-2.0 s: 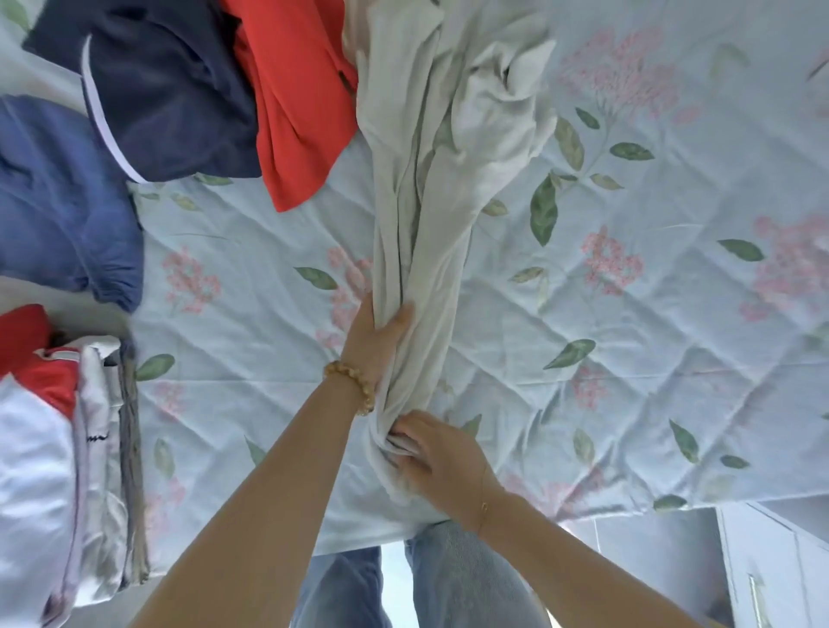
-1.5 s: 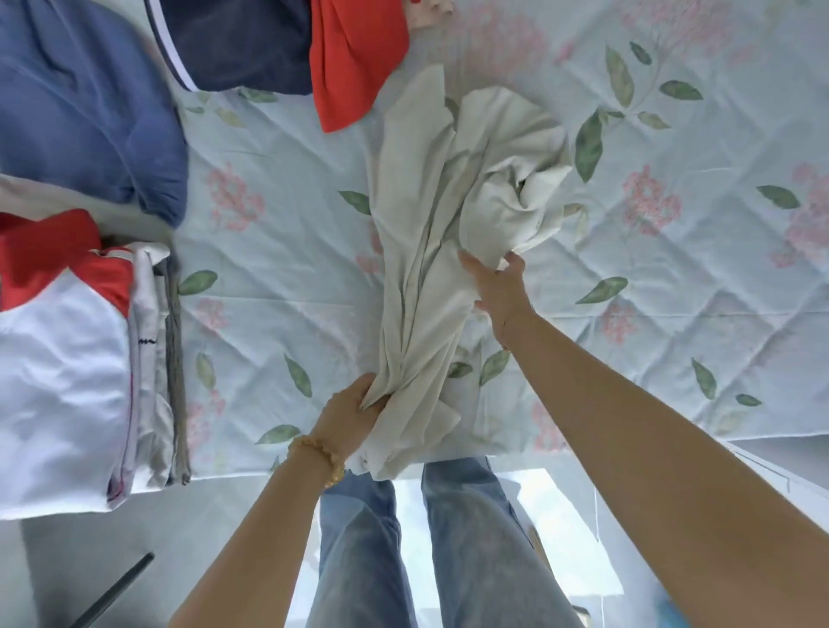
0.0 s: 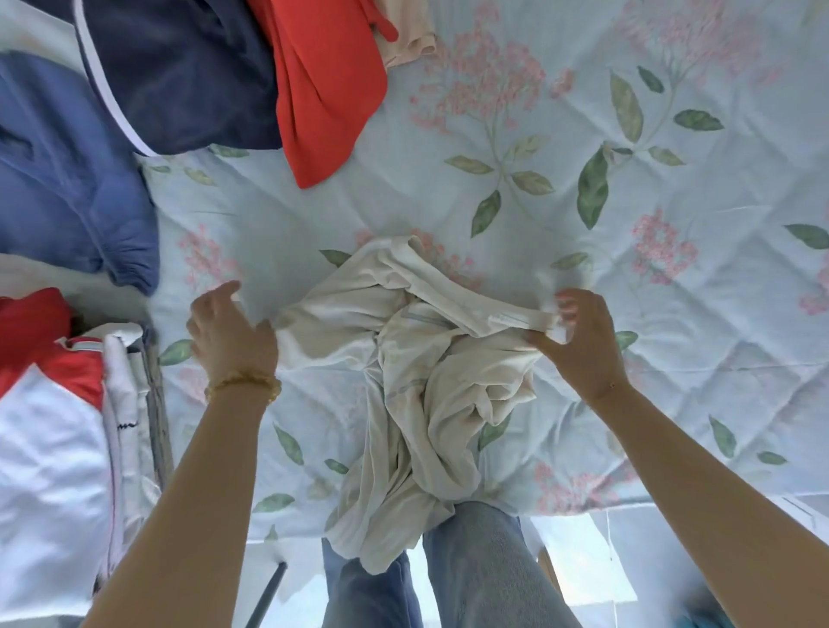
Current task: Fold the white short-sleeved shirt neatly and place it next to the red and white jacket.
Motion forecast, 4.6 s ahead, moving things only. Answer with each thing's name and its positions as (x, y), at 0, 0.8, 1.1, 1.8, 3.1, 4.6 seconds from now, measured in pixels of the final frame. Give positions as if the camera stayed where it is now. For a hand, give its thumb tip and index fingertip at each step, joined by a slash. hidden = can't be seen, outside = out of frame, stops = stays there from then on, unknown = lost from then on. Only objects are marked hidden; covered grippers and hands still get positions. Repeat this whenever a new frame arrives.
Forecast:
white short-sleeved shirt: (414, 375) (416, 363) (301, 451) hidden hidden outside
left hand: (266, 323)/(238, 288) (272, 229)/(270, 254) unknown
right hand: (522, 337)/(551, 305) (526, 405)/(537, 383) unknown

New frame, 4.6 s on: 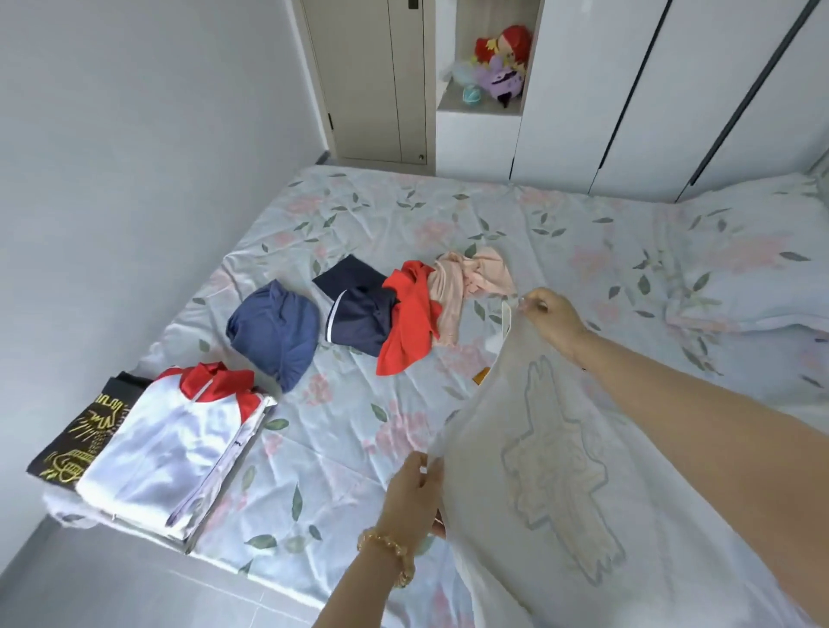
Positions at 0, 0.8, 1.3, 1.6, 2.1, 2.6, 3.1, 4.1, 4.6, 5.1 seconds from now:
white short-sleeved shirt: (583, 505) (437, 506) (471, 483) (471, 483) (471, 483) (471, 483) (469, 501) (465, 525) (452, 558) (455, 512)
left hand: (439, 463)/(444, 478) (288, 487)/(290, 492) (369, 521)/(366, 488) (372, 527)/(368, 493) (368, 533)/(367, 499) (358, 549)/(363, 542) (377, 618)/(371, 614) (370, 608)/(370, 607) outside (430, 607)/(436, 588)
right hand: (523, 309)/(524, 319) (343, 410)/(343, 385) (397, 513)/(398, 484) (399, 518)/(401, 487) (398, 523)/(396, 493) (413, 537)/(405, 526) (412, 610)/(420, 588) (419, 623)/(417, 627) outside (519, 626)/outside

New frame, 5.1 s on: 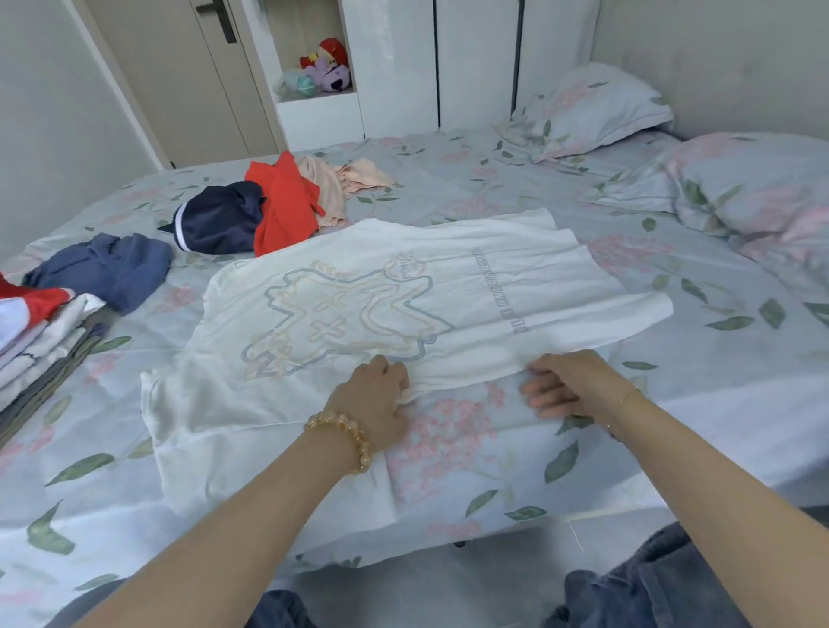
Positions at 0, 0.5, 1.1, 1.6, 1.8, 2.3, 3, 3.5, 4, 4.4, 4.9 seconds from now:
white short-sleeved shirt: (402, 311) (384, 310) (387, 310) (406, 319) (407, 330) (410, 331) (407, 305) (400, 305) (400, 305) (400, 305) (379, 330)
left hand: (406, 404)/(406, 383) (382, 374)/(388, 355) (425, 364)/(413, 369) (438, 410)/(448, 406) (450, 435)/(457, 436) (450, 440)/(432, 436) (403, 308)/(395, 315) (464, 334)/(456, 303) (414, 333)/(418, 313) (248, 394)/(257, 381) (148, 433)/(177, 416)
right hand: (531, 365)/(529, 380) (543, 278)/(538, 273) (570, 267)/(580, 271) (724, 320)/(723, 331) (729, 361)/(729, 361) (751, 383)/(754, 359) (609, 253)/(601, 242) (508, 322)/(504, 292) (550, 308)/(543, 281) (395, 495)/(333, 476) (245, 313)/(265, 322)

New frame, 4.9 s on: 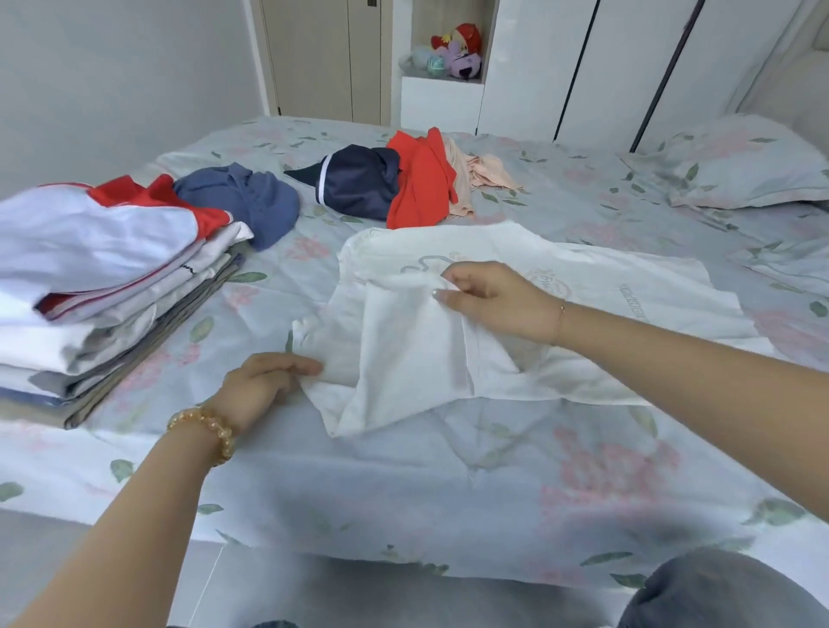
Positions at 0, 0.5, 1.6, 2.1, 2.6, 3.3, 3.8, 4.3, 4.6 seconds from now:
white short-sleeved shirt: (499, 337) (494, 323) (502, 335) (519, 350) (540, 354) (560, 373) (544, 356) (532, 373) (532, 373)
left hand: (293, 383)/(320, 374) (315, 347)/(302, 361) (260, 383)/(246, 371) (494, 403)/(499, 364) (644, 419)/(647, 400) (689, 435)/(678, 413) (630, 362)/(621, 361) (654, 428)/(647, 391) (432, 332)/(442, 319)
right hand: (439, 293)/(459, 309) (414, 237)/(420, 245) (502, 437)/(482, 414) (633, 409)/(621, 398) (742, 375)/(774, 391) (825, 435)/(825, 393) (803, 380)/(783, 370) (741, 427)/(732, 384) (545, 376)/(534, 349)

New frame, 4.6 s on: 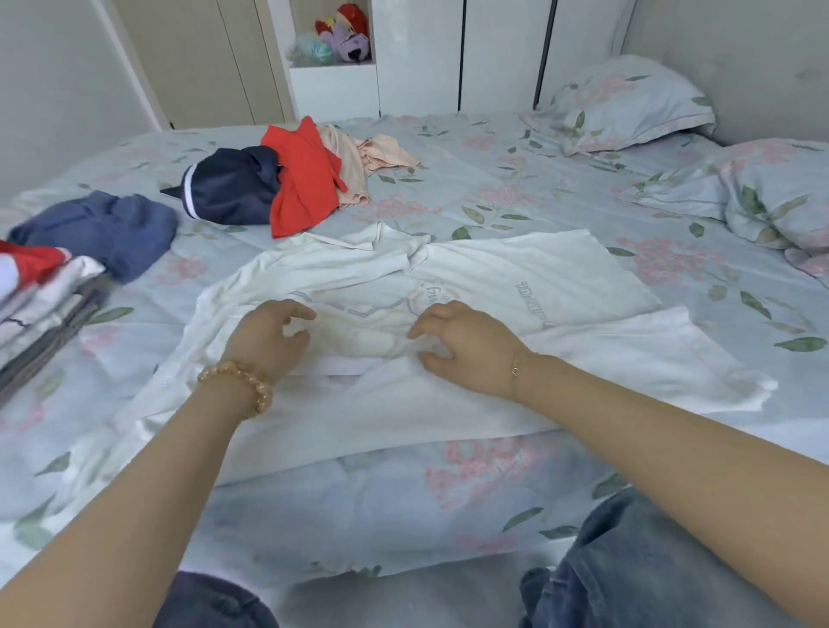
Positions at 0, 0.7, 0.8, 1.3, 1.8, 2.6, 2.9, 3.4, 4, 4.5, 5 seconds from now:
white short-sleeved shirt: (414, 356) (407, 378) (402, 374) (397, 344) (418, 331) (429, 346) (446, 347) (448, 340) (425, 360) (421, 372) (421, 372)
left hand: (303, 334)/(313, 317) (243, 288)/(233, 296) (231, 282)/(216, 286) (175, 454)/(203, 456) (199, 363)/(179, 374) (452, 268)/(446, 254) (430, 243)/(426, 235) (413, 234)/(412, 223) (432, 333)/(453, 330) (479, 318)/(467, 291) (439, 309)/(454, 302)
right hand: (420, 354)/(409, 329) (364, 319)/(356, 318) (353, 314)/(343, 305) (378, 408)/(361, 415) (344, 365)/(373, 361) (565, 242)/(544, 234) (558, 238)/(555, 234) (597, 206)/(594, 206) (688, 316)/(672, 311) (535, 296)/(519, 275) (597, 293)/(591, 270)

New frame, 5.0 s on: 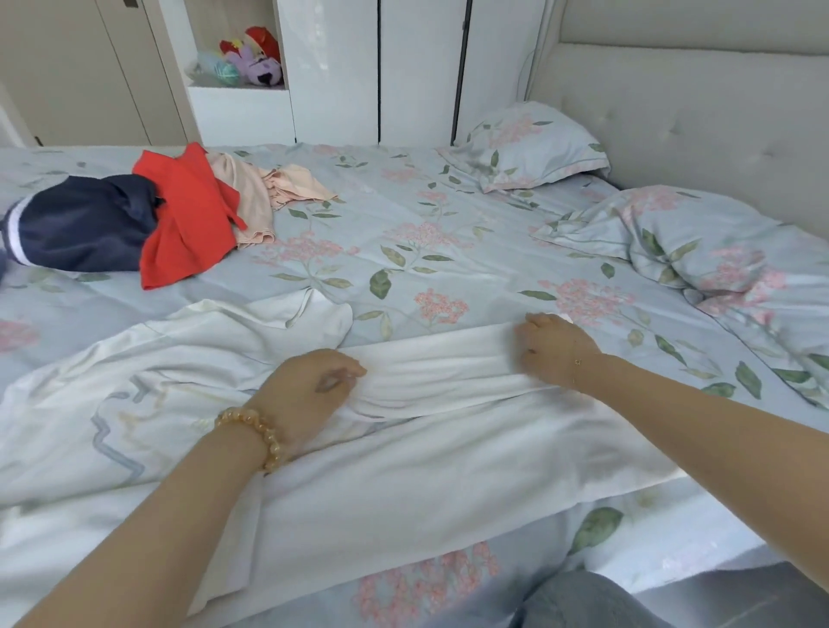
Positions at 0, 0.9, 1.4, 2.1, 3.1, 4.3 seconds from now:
white short-sleeved shirt: (317, 453) (314, 434) (316, 414) (312, 483) (292, 487) (311, 475)
left hand: (350, 383)/(369, 373) (41, 374)/(37, 380) outside outside/(73, 598) outside (99, 434)/(51, 402)
right hand: (526, 346)/(517, 319) (238, 270)/(235, 273) outside (192, 477)/(195, 412) (204, 396)/(223, 400) (213, 426)/(228, 374)

